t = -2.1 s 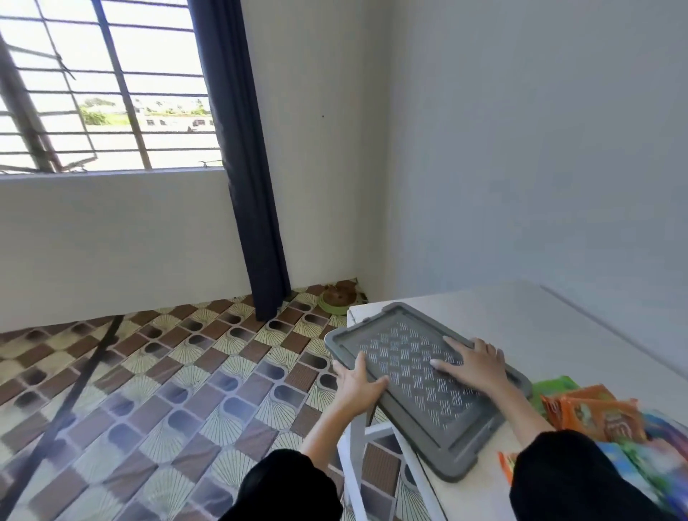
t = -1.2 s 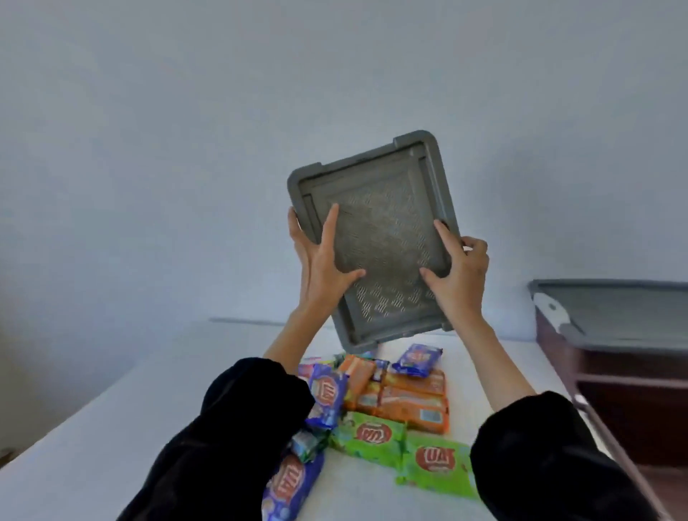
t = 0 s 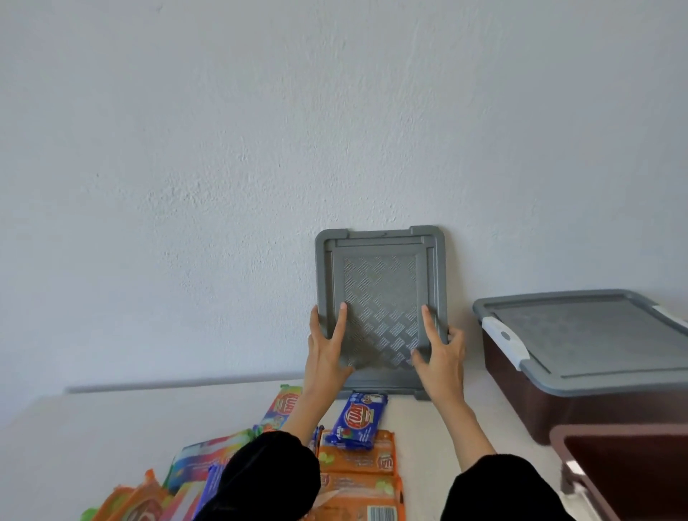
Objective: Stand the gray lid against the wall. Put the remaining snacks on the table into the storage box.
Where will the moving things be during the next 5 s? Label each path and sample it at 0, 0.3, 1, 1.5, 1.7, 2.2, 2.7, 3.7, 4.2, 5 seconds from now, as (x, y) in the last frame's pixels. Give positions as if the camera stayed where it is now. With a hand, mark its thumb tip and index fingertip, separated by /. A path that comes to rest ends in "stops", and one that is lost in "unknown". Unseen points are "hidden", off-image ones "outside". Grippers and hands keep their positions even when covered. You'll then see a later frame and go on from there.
green snack packet: outside outside outside outside outside outside (455, 460) outside outside outside
left hand: (358, 362)/(337, 302) (359, 374)/(336, 310) (253, 453)/(240, 411) outside/(228, 484) outside/(223, 498) outside outside/(340, 459) outside/(652, 492) outside/(667, 515) outside
right hand: (412, 349)/(434, 305) (407, 351)/(430, 308) (325, 433)/(328, 380) outside/(281, 508) outside/(287, 504) outside outside/(416, 413) outside outside/(684, 497) outside

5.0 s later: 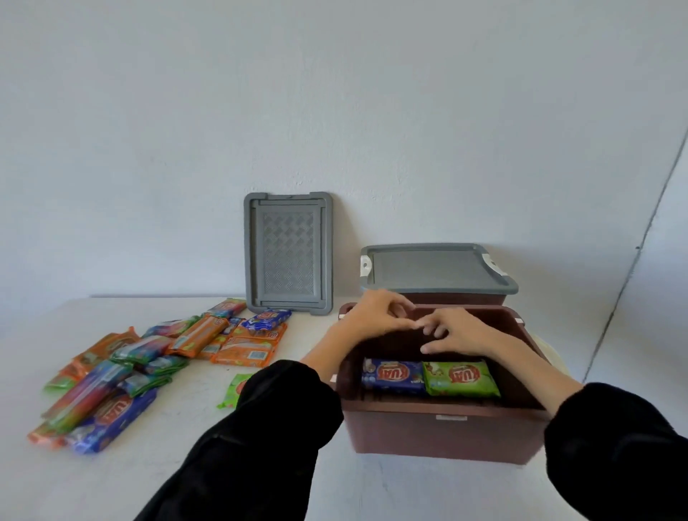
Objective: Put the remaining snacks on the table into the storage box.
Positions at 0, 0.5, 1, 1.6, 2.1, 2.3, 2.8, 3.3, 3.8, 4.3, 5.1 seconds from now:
blue snack packet: (113, 419) (113, 419) (135, 405) (157, 421) (300, 301) (379, 327) (408, 372) (396, 368) stops
green snack packet: (235, 390) (235, 390) (241, 396) (254, 397) (393, 303) (455, 331) (460, 371) (465, 379) stops
rainbow snack packet: (88, 393) (88, 393) (88, 393) (88, 393) (88, 393) (88, 393) (88, 393) (88, 393) (88, 393) (100, 392) (149, 315)
blue snack packet: (265, 320) (265, 320) (265, 320) (265, 320) (265, 320) (265, 320) (265, 320) (265, 320) (265, 320) (265, 318) (280, 291)
left hand: (414, 324)/(413, 307) (157, 379)/(157, 354) (126, 415)/(129, 396) (173, 422)/(167, 393) (318, 319)/(324, 283) (388, 348)/(401, 321) (400, 386)/(416, 359) (370, 303)/(374, 295) (113, 364)/(116, 340) (119, 388)/(107, 361) (164, 326)/(156, 289)
right hand: (420, 349)/(410, 324) (237, 363)/(228, 336) (243, 414)/(229, 381) (253, 414)/(236, 377) (380, 318)/(359, 277) (441, 350)/(413, 309) (458, 384)/(429, 350) (396, 319)/(388, 302) (237, 325)/(234, 303) (244, 330)/(252, 329) (264, 301)/(276, 260)

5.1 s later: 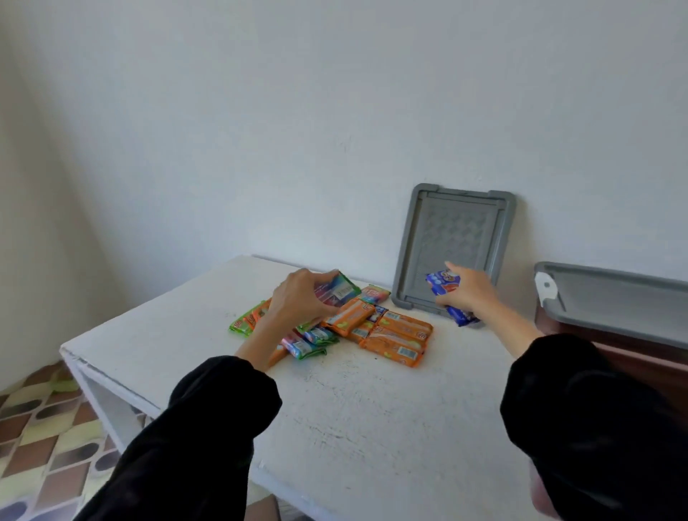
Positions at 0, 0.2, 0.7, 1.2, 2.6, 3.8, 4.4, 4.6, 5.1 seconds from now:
rainbow snack packet: (331, 291) (437, 285) (644, 403) (622, 434) hidden (615, 432) hidden hidden hidden
blue snack packet: (450, 295) (536, 293) outside outside hidden outside hidden hidden hidden
orange snack packet: (275, 356) (275, 356) (275, 356) (275, 356) (263, 355) (434, 305) (607, 407) (602, 411) (589, 404)
orange snack packet: (349, 316) (349, 316) (349, 316) (349, 316) (342, 323) (554, 310) outside outside outside
left hand: (344, 305)/(338, 267) (444, 304)/(444, 256) (635, 423)/(660, 376) (610, 445)/(639, 405) (270, 370)/(267, 337) (442, 337)/(455, 297) (619, 432)/(649, 405) (600, 436)/(635, 408) (590, 423)/(631, 400)
right hand: (433, 302)/(447, 260) (514, 303)/(524, 246) outside outside/(660, 409) (355, 335)/(334, 303) (549, 334)/(519, 280) outside outside/(674, 402) outside/(671, 396)

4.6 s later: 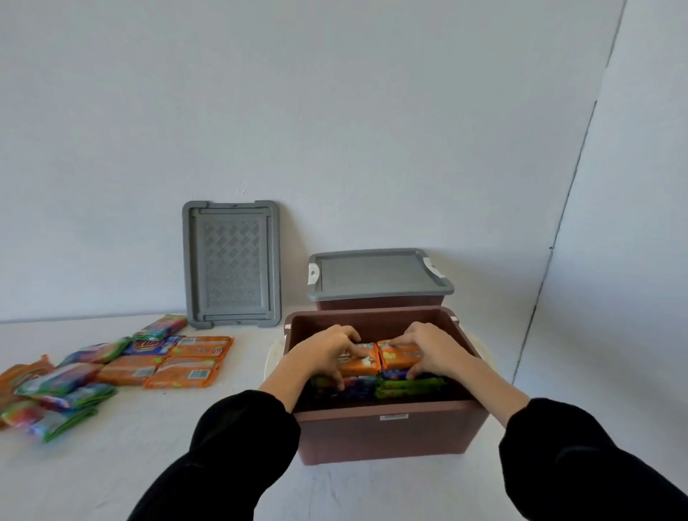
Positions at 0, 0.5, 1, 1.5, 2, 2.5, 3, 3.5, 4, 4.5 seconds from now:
rainbow snack packet: (60, 378) (60, 378) (60, 378) (60, 378) (72, 380) (69, 387) (68, 387) (140, 323) (328, 318) (349, 352)
orange snack packet: (201, 347) (201, 347) (201, 347) (201, 347) (208, 353) (206, 355) (221, 353) (252, 295) (400, 317) (408, 343)
left hand: (345, 381)/(366, 349) (339, 374)/(364, 344) (215, 312)/(219, 299) (70, 370)/(66, 355) (73, 400)/(81, 380) (66, 406)/(69, 369) (84, 397)/(67, 373) (159, 330)/(164, 306) (337, 330)/(354, 306) (353, 366)/(377, 337)
right hand: (404, 373)/(386, 335) (398, 369)/(384, 331) (266, 308)/(263, 279) (170, 343)/(165, 323) (210, 361)/(206, 333) (182, 365)/(172, 354) (212, 369)/(187, 355) (245, 305)/(217, 288) (396, 334)/(361, 307) (403, 357)/(381, 320)

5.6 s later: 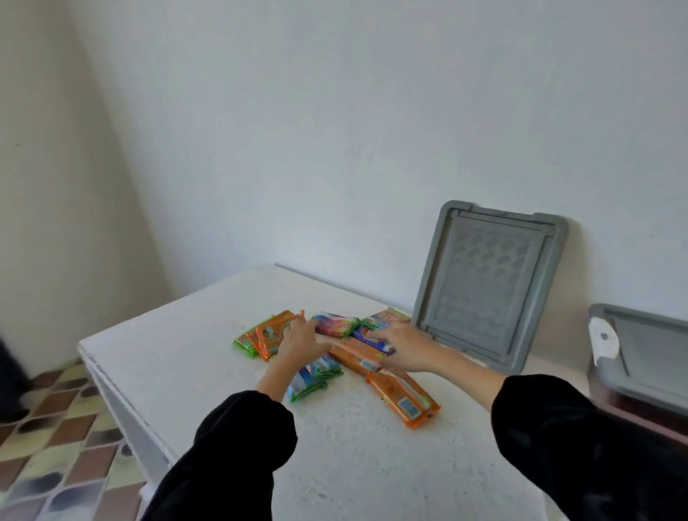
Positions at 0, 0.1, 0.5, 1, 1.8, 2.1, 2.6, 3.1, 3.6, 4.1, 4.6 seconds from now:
rainbow snack packet: (304, 381) (304, 381) (306, 371) (300, 380) (322, 347) (421, 322) outside outside outside outside outside
orange snack packet: (357, 356) (357, 356) (349, 358) (348, 360) (377, 327) (526, 315) outside outside outside outside outside
left hand: (330, 344)/(319, 325) (334, 345)/(311, 323) (330, 373)/(313, 327) (334, 395)/(313, 351) (334, 364)/(335, 335) (436, 338)/(450, 302) outside outside outside outside (370, 367)/(356, 334)
right hand: (363, 362)/(363, 332) (354, 362)/(353, 335) (357, 367)/(348, 331) (349, 371)/(339, 338) (362, 338)/(349, 299) (503, 328)/(475, 274) outside outside outside outside (470, 379)/(450, 340)

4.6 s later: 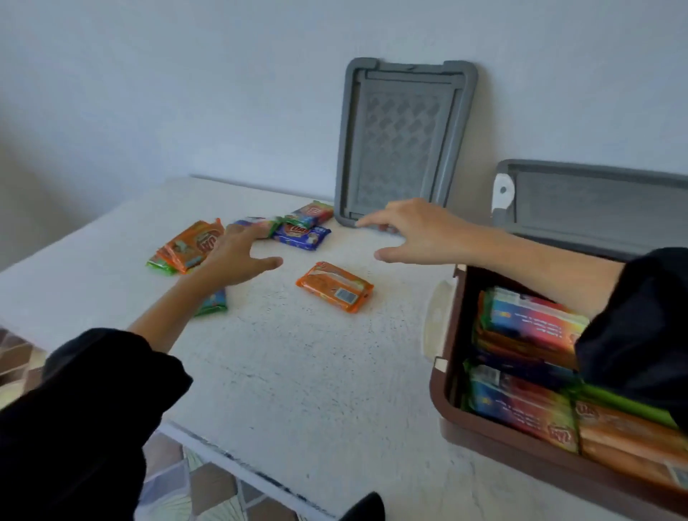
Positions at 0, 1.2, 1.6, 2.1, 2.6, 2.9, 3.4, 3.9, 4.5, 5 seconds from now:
rainbow snack packet: (212, 302) (412, 229) (572, 394) (545, 411) (524, 393) stops
orange snack packet: (335, 286) (525, 260) (677, 444) (644, 446) (686, 431) hidden hidden hidden hidden hidden
orange snack packet: (195, 245) (195, 245) (195, 245) (195, 245) (195, 245) (195, 245) (212, 243) (213, 243) (214, 253) (289, 199)
rainbow snack packet: (308, 215) (308, 215) (308, 215) (308, 215) (308, 215) (308, 215) (310, 212) (311, 220) (319, 236) (390, 205)
left hand: (282, 260)/(268, 231) (421, 255)/(461, 195) (563, 429)/(644, 412) (546, 425)/(597, 408) (503, 259)/(519, 245) (290, 193)/(295, 173) (233, 252)/(207, 221) (229, 248)/(207, 220) (229, 261)/(219, 231) (305, 215)/(307, 169)
right hand: (369, 251)/(351, 217) (507, 285)/(466, 208) (672, 482)/(597, 364) (628, 454)/(579, 384) (543, 265)/(517, 232) (344, 188)/(331, 158) (284, 224)/(294, 214) (294, 227)/(300, 214) (304, 248)/(303, 221) (380, 232)/(351, 183)

